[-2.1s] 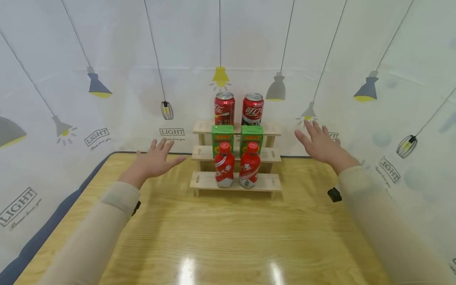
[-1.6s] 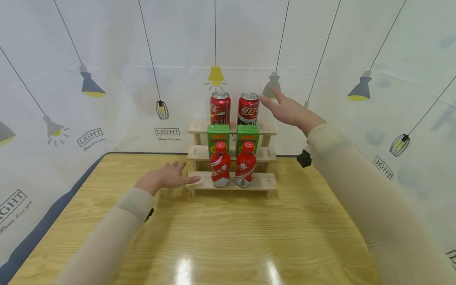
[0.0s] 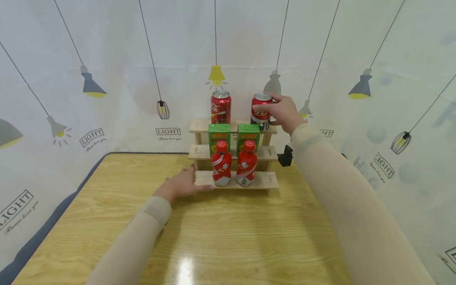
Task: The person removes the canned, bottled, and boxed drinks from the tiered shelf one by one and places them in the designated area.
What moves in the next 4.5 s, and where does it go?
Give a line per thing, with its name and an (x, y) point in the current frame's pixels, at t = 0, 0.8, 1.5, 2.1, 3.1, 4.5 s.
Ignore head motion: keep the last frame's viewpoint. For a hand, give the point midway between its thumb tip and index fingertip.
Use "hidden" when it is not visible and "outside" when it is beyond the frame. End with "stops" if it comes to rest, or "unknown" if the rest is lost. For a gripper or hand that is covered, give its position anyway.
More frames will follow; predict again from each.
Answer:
red cola can: (261, 112) (300, 116) (305, 134) (306, 147) (305, 153) (304, 154)
right hand: (259, 101) (296, 104) (302, 122) (305, 134) (304, 142) (304, 142)

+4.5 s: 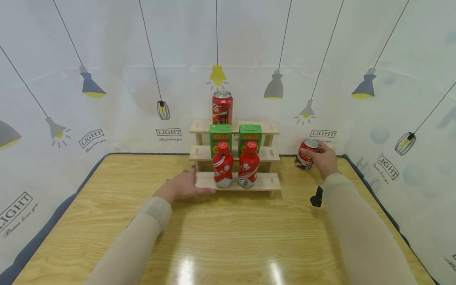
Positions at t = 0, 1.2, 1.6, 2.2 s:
right hand: (306, 143) (319, 115) (309, 92) (246, 80)

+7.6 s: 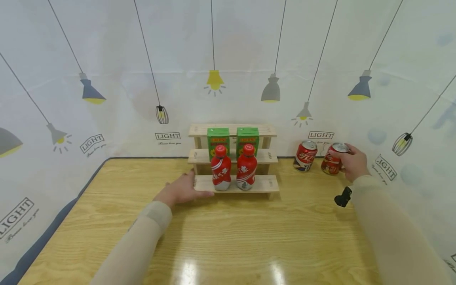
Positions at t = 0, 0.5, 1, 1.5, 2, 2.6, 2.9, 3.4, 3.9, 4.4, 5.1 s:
red cola can: (333, 159) (330, 161) (330, 162) (328, 161) (326, 160) (320, 158) stops
right hand: (332, 144) (331, 144) (329, 144) (327, 144) (326, 144) (317, 111) (292, 103) (263, 112) (254, 124) (253, 130) (253, 132)

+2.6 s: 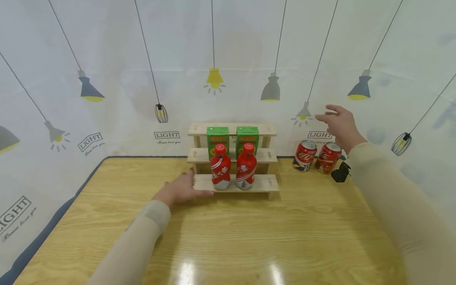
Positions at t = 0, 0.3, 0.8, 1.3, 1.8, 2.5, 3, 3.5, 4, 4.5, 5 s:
green drink carton: (247, 139) (247, 139) (247, 139) (247, 139) (247, 139) (247, 139) (256, 141) (274, 145) (291, 145) (303, 152) (318, 155)
right hand: (316, 110) (292, 103) (263, 111) (254, 123) (252, 130) (253, 131) (262, 132) (279, 131) (297, 131) (309, 137) (323, 142)

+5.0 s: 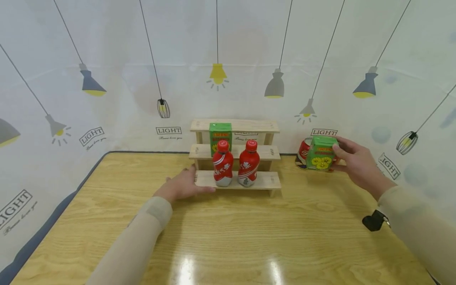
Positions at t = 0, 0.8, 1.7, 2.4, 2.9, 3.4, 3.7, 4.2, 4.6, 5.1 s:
green drink carton: (322, 154) (345, 172) (344, 180) (342, 179) (340, 175) stops
right hand: (327, 140) (349, 159) (351, 167) (351, 167) (362, 150) (345, 130) (319, 126) (282, 123) (259, 119) (235, 121)

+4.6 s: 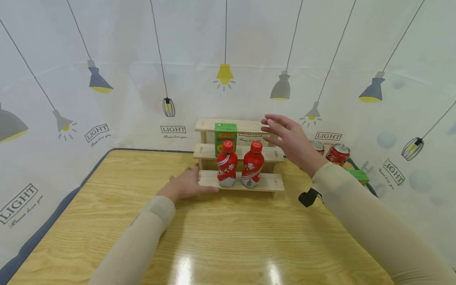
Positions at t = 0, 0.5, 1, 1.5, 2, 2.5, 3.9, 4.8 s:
green drink carton: (226, 135) (226, 135) (226, 135) (226, 135) (228, 136) (241, 139) (306, 152) (312, 175)
right hand: (264, 120) (240, 121) (234, 127) (233, 130) (236, 129) (250, 128) (317, 138) (320, 159)

